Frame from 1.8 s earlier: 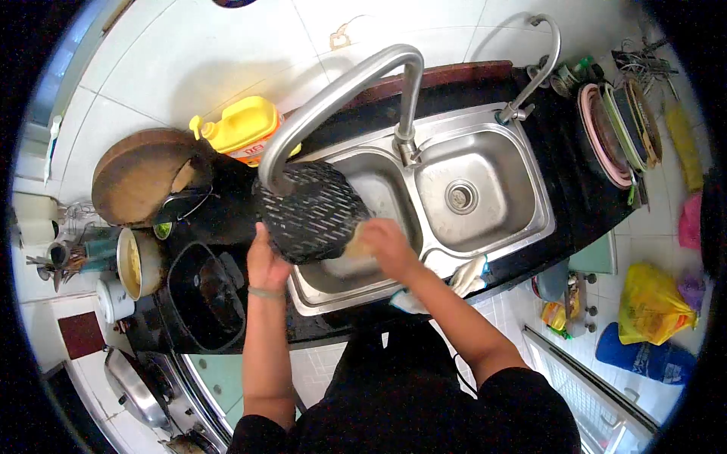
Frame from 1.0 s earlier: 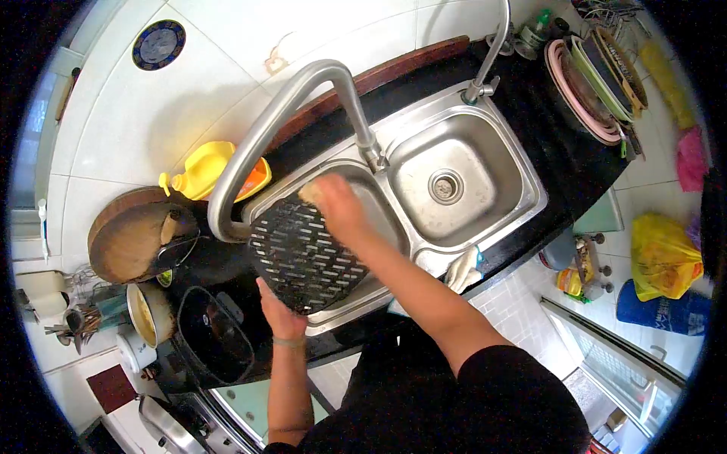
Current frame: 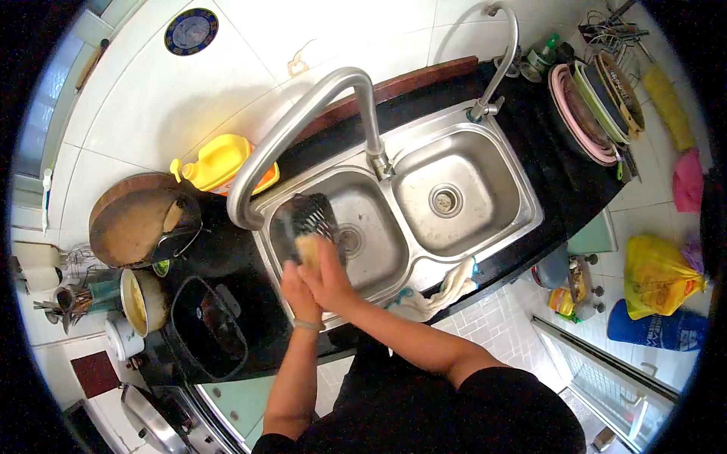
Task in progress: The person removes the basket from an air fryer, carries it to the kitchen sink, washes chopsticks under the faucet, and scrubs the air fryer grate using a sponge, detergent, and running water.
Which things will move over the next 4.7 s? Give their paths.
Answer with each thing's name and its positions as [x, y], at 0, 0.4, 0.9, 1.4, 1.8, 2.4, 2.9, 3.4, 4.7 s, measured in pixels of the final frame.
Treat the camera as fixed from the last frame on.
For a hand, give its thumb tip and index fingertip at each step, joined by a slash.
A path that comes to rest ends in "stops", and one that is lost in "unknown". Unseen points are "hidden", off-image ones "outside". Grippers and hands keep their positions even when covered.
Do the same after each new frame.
black slotted air fryer grate: [309, 230] [339, 248] [316, 251] [311, 250] [326, 249] [302, 236] [310, 241] [328, 243] [320, 264]
tan dish sponge: [308, 250] [393, 214] [338, 216] [326, 295] [302, 211] [323, 243] [339, 267] [293, 273] [389, 200]
left hand: [300, 263]/[303, 266] [307, 261]/[293, 249] [310, 289]/[298, 258] [290, 289]/[280, 256] [307, 289]/[294, 253] [284, 279]/[264, 249] [286, 277]/[273, 254] [296, 279]/[286, 259] [288, 289]/[286, 278]
right hand: [307, 266]/[319, 237] [381, 228]/[386, 211] [337, 213]/[342, 203] [330, 288]/[323, 290] [312, 220]/[304, 214] [344, 245]/[343, 242] [346, 272]/[339, 268] [298, 279]/[289, 267] [385, 193]/[388, 175]

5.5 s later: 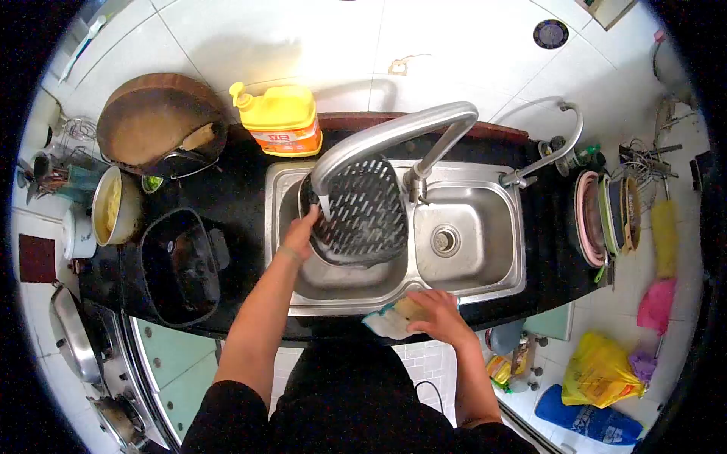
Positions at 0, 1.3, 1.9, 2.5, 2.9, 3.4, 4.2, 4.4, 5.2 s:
black slotted air fryer grate: [357, 212] [327, 228] [361, 239] [347, 219] [348, 209] [320, 243] [317, 239] [340, 261] [318, 244]
left hand: [315, 208]/[327, 215] [286, 230]/[287, 218] [323, 276]/[320, 257] [341, 199]/[344, 192] [311, 185]/[320, 188] [262, 231]/[281, 225] [271, 242]/[287, 239] [319, 281]/[315, 285] [278, 261]/[282, 244]
right hand: [412, 328]/[411, 295] [366, 214]/[368, 206] [398, 221]/[394, 222] [407, 231]/[400, 227] [389, 236]/[383, 228] [310, 206]/[316, 173] [355, 213]/[362, 204] [380, 233]/[371, 235] [359, 234]/[356, 221]

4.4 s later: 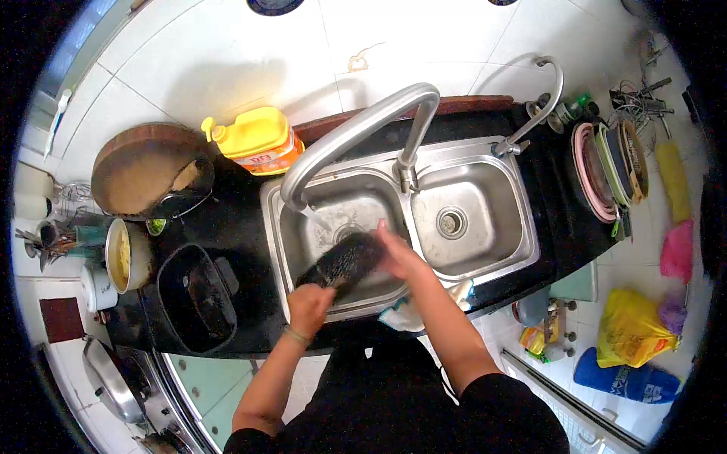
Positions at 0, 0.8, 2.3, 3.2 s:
black slotted air fryer grate: [342, 266] [317, 253] [316, 224] [306, 242]
left hand: [324, 289]/[321, 293] [281, 277]/[282, 260] [282, 254]/[277, 232] [278, 272]/[260, 251]
right hand: [376, 230]/[370, 234] [357, 235]/[352, 223] [381, 209]/[375, 197] [344, 212]/[348, 201]

